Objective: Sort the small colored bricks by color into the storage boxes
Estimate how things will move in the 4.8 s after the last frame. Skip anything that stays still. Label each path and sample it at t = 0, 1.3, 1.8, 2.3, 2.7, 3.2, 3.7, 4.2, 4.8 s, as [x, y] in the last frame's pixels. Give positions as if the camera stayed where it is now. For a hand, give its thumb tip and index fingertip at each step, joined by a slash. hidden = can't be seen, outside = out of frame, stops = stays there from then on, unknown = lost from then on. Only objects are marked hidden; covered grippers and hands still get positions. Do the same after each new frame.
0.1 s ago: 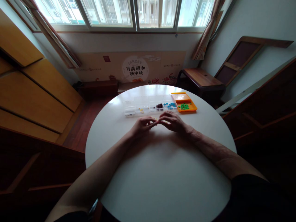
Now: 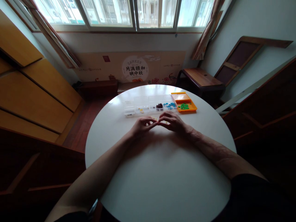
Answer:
small pale yellow brick: [158, 122] [158, 119] [157, 123] [134, 110] hidden hidden hidden hidden hidden
small pale yellow brick: hidden hidden hidden hidden hidden [167, 120] [161, 119] [158, 122] [131, 108]
left hand: [158, 124]/[158, 124] [154, 123]/[153, 122] [156, 124]/[155, 123] [133, 109]/[133, 110] [136, 111]/[134, 111] [149, 122]/[150, 122] [154, 124]/[155, 123] [156, 124]/[156, 125] [131, 108]/[130, 109]
right hand: [159, 124]/[159, 123] [160, 121]/[159, 121] [159, 123]/[158, 122] [161, 119]/[160, 118] [171, 117]/[170, 118] [167, 120]/[167, 122] [162, 120]/[162, 121] [161, 123]/[160, 124] [167, 114]/[166, 114]

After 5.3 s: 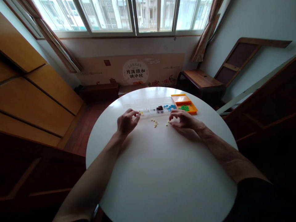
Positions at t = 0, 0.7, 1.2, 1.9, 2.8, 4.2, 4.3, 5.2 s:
small pale yellow brick: [169, 121] [162, 121] [158, 125] [156, 125] [135, 113] hidden hidden hidden
small pale yellow brick: hidden hidden hidden hidden [165, 121] [159, 125] [158, 125] [136, 114]
left hand: [140, 114]/[139, 115] [153, 123]/[152, 122] [158, 128]/[158, 127] [157, 127]/[157, 126] [135, 113]/[135, 113] [158, 127]/[158, 127] [157, 125]/[158, 125] [135, 113]/[135, 114]
right hand: [171, 123]/[172, 122] [164, 120]/[163, 122] [160, 126]/[158, 125] [161, 126]/[159, 126] [166, 122]/[165, 122] [161, 126]/[160, 126] [161, 125]/[160, 125] [170, 121]/[169, 121]

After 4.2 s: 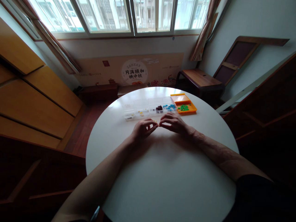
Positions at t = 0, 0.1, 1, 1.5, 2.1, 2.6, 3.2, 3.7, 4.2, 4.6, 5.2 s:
small pale yellow brick: [159, 125] [158, 125] [135, 114] hidden hidden hidden hidden hidden hidden hidden hidden
small pale yellow brick: hidden hidden hidden [165, 120] [159, 123] [158, 124] [144, 119] [131, 114] hidden hidden hidden
small pale yellow brick: hidden hidden hidden hidden hidden hidden hidden hidden hidden [164, 119] [157, 124]
left hand: [158, 127]/[158, 127] [157, 126]/[157, 126] [135, 114]/[135, 114] [145, 122]/[146, 123] [158, 125]/[158, 124] [158, 125]/[158, 125] [144, 118]/[144, 119] [130, 114]/[130, 114] [142, 119]/[143, 120] [150, 124]/[151, 123] [158, 127]/[157, 128]
right hand: [160, 126]/[160, 126] [161, 125]/[160, 125] [170, 121]/[169, 122] [166, 120]/[166, 122] [160, 124]/[160, 124] [160, 124]/[160, 124] [167, 120]/[167, 121] [171, 121]/[169, 123] [171, 121]/[170, 121] [166, 120]/[166, 121] [159, 126]/[158, 126]

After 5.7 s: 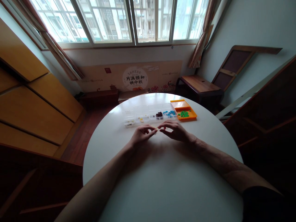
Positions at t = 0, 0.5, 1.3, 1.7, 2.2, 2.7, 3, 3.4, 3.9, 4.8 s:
small pale yellow brick: [157, 130] [138, 120] hidden hidden hidden hidden hidden hidden hidden hidden
small pale yellow brick: hidden hidden [165, 121] [160, 128] [158, 130] [137, 119] [133, 119] hidden hidden hidden
small pale yellow brick: hidden hidden hidden hidden hidden hidden hidden [163, 125] [160, 130] [135, 119]
left hand: [158, 131]/[157, 132] [138, 120]/[138, 121] [138, 121]/[138, 124] [156, 131]/[157, 130] [157, 131]/[157, 131] [136, 120]/[136, 120] [132, 120]/[132, 119] [147, 125]/[147, 126] [161, 131]/[160, 132] [134, 119]/[134, 120]
right hand: [161, 131]/[158, 130] [170, 123]/[168, 122] [167, 123]/[166, 123] [161, 129]/[161, 129] [160, 130]/[160, 131] [169, 129]/[167, 128] [169, 127]/[168, 130] [165, 126]/[164, 128] [161, 132]/[161, 130] [161, 130]/[158, 128]

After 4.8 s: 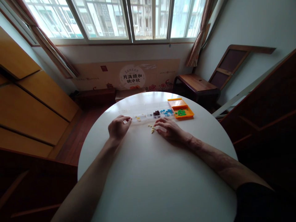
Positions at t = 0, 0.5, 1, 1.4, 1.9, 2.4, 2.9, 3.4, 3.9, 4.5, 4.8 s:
small pale yellow brick: hidden hidden [156, 129] [156, 130] [155, 131] [133, 118] hidden hidden hidden hidden hidden
small pale yellow brick: hidden hidden hidden hidden hidden hidden [157, 128] [155, 129] [155, 131] [132, 119] [131, 119]
left hand: [130, 119]/[131, 120] [133, 120]/[133, 120] [150, 132]/[151, 132] [153, 133]/[153, 133] [155, 133]/[155, 132] [132, 119]/[132, 120] [137, 120]/[137, 121] [155, 131]/[155, 132] [155, 133]/[154, 132] [131, 120]/[131, 120] [130, 119]/[129, 119]

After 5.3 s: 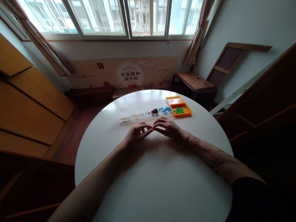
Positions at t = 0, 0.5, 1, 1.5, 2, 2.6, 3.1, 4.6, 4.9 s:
small pale yellow brick: [153, 128] [146, 123] [129, 116] [125, 116] hidden hidden hidden hidden hidden
small pale yellow brick: hidden hidden hidden hidden [155, 126] [155, 127] [155, 126] [130, 117] hidden
left hand: [153, 131]/[153, 129] [146, 125]/[146, 125] [128, 117]/[128, 118] [124, 117]/[123, 118] [136, 118]/[136, 120] [156, 129]/[155, 129] [155, 128]/[154, 129] [130, 118]/[129, 119] [148, 127]/[148, 128]

